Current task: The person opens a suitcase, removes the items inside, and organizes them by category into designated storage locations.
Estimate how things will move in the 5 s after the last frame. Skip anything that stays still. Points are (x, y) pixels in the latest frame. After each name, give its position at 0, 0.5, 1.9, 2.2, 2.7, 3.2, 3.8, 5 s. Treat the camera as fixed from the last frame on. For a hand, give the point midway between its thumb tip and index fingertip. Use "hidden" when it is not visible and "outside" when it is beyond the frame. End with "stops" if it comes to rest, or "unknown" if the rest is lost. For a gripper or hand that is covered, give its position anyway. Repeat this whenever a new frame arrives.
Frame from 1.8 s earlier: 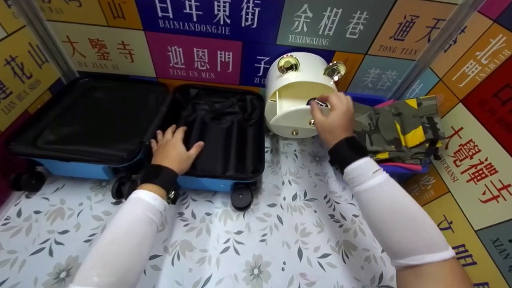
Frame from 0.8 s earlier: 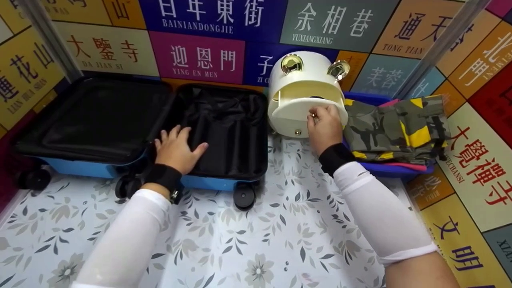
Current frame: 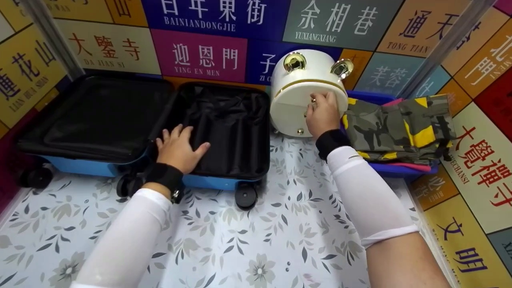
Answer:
cream rectangular middle drawer: (301, 114) (301, 114) (303, 113) (304, 114) (306, 116) (308, 119) (310, 123) (308, 125)
right hand: (315, 97) (313, 95) (309, 114) (309, 115) (309, 118) (310, 121) (311, 127) (308, 131)

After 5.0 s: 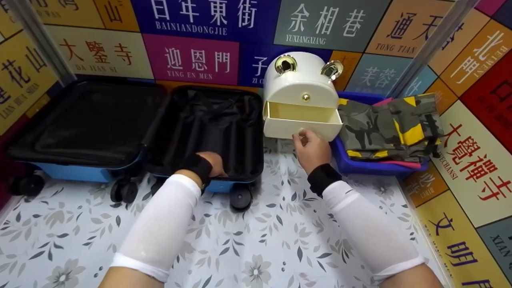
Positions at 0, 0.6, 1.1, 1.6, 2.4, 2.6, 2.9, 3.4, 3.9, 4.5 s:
small cosmetic bottle with white cap: hidden hidden hidden (226, 139) (287, 109) (298, 106) (301, 112) (301, 116) hidden hidden
right hand: (300, 132) (299, 135) (298, 136) (266, 135) (294, 111) (305, 106) (309, 109) (311, 118) (313, 116) (299, 129)

